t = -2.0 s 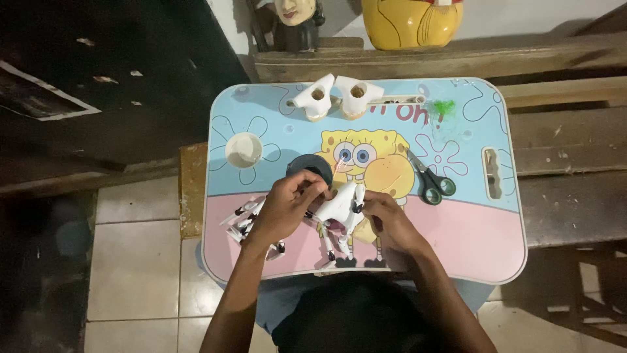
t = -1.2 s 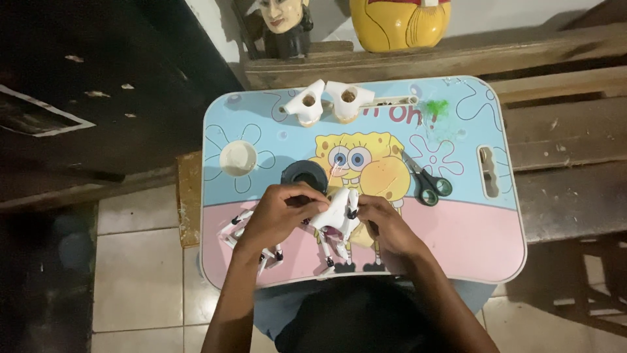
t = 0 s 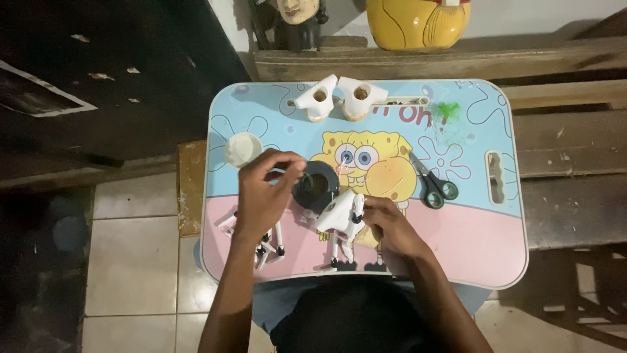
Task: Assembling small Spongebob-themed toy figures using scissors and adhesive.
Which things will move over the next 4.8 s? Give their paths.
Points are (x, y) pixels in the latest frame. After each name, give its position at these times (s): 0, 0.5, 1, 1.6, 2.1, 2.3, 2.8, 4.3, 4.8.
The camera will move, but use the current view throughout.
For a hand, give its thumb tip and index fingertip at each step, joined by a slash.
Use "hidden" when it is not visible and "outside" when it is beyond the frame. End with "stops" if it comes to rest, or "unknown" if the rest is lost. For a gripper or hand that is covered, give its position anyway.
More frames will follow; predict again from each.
white puppet torso with jointed arms: (341, 213) (342, 212) (345, 212) (349, 208) (356, 208) (356, 208) (359, 203) (350, 194) (350, 193)
left hand: (301, 162)/(303, 159) (318, 189)/(299, 202) (335, 193)/(336, 197) (329, 188)/(333, 187) (342, 202)/(345, 199) (345, 192)/(348, 192) (344, 188)/(350, 183) (343, 165)/(346, 156) (339, 165)/(345, 154)
right hand: (354, 218)/(345, 212) (367, 214)/(366, 201) (368, 214)/(360, 205) (377, 207)/(369, 195) (388, 206)/(374, 184) (384, 202)/(378, 191) (354, 191)/(354, 187) (352, 174)/(352, 169) (353, 173)/(352, 168)

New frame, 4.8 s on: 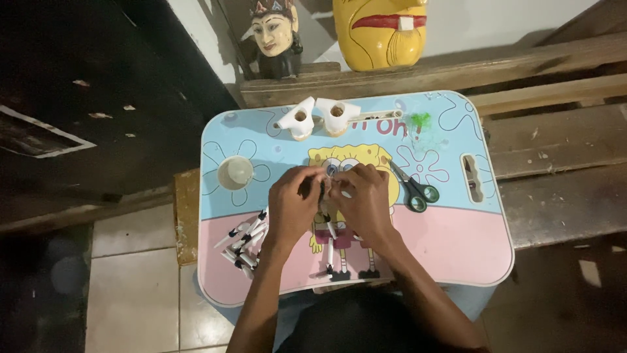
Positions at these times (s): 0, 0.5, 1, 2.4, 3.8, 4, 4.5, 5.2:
left hand: (319, 176)/(324, 166) (330, 181)/(331, 177) (325, 177)/(328, 171) (332, 177)/(330, 174) (323, 180)/(320, 175) (323, 180)/(321, 174) (331, 189)/(328, 170) (315, 186)/(317, 178)

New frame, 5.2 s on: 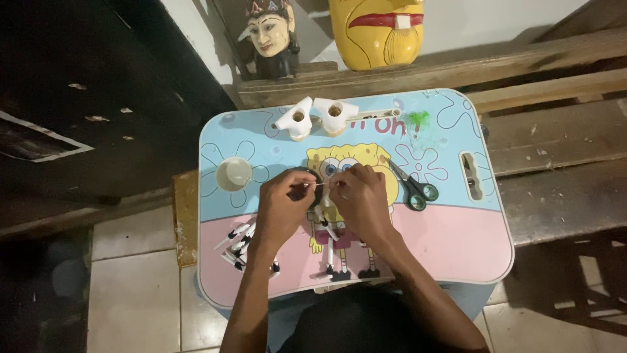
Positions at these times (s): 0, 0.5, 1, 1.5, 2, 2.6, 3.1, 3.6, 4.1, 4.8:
left hand: (313, 186)/(315, 179) (321, 181)/(319, 177) (324, 186)/(325, 178) (321, 183)/(320, 173) (327, 180)/(326, 178) (328, 184)/(326, 181) (327, 195)/(329, 194) (326, 188)/(325, 188) (325, 190)/(327, 188) (327, 187)/(331, 188)
right hand: (334, 183)/(331, 181) (332, 187)/(329, 183) (332, 185)/(328, 180) (336, 188)/(330, 181) (336, 189)/(332, 182) (336, 191)/(331, 185) (335, 194)/(332, 183) (336, 198)/(333, 189) (336, 193)/(332, 189) (336, 189)/(332, 187)

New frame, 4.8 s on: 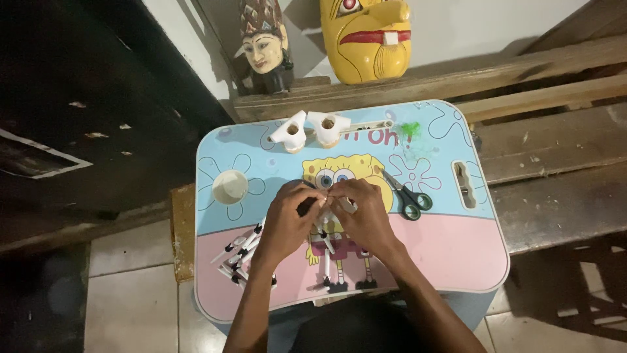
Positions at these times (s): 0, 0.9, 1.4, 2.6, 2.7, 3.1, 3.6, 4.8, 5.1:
white puppet torso with jointed arms: (332, 211) (331, 211) (334, 209) (336, 205) (335, 206) (337, 208) (356, 200) (361, 198) (362, 196)
black thread spool: (299, 200) (299, 200) (299, 200) (299, 200) (299, 200) (299, 200) (298, 199) (276, 197) (279, 197)
left hand: (321, 197)/(325, 199) (319, 199)/(324, 200) (318, 198)/(319, 198) (321, 203)/(324, 199) (322, 203)/(324, 197) (298, 222)/(301, 211) (307, 221)/(307, 203) (291, 215)/(282, 202) (292, 217)/(286, 203)
right hand: (331, 200)/(326, 197) (330, 203)/(323, 195) (332, 202)/(328, 196) (340, 194)/(335, 192) (339, 193)/(335, 192) (339, 217)/(342, 189) (356, 216)/(359, 186) (346, 219)/(354, 215) (349, 217)/(358, 213)

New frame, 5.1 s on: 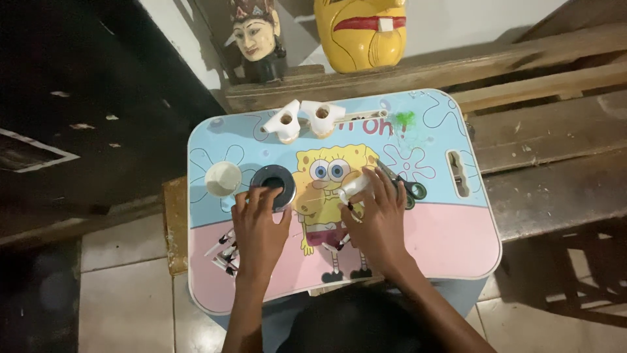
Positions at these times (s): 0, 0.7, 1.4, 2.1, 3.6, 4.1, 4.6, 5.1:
left hand: (286, 208)/(280, 193) (337, 198)/(337, 196) (329, 200)/(330, 195) (309, 199)/(311, 199) (316, 201)/(320, 198) (315, 204)/(318, 200) (315, 207)/(320, 202) (319, 202)/(321, 204)
right hand: (343, 207)/(352, 203) (340, 208)/(352, 202) (339, 206)/(333, 191) (337, 198)/(334, 193) (331, 202)/(327, 199) (329, 204)/(326, 199) (327, 210)/(324, 199) (333, 204)/(328, 200)

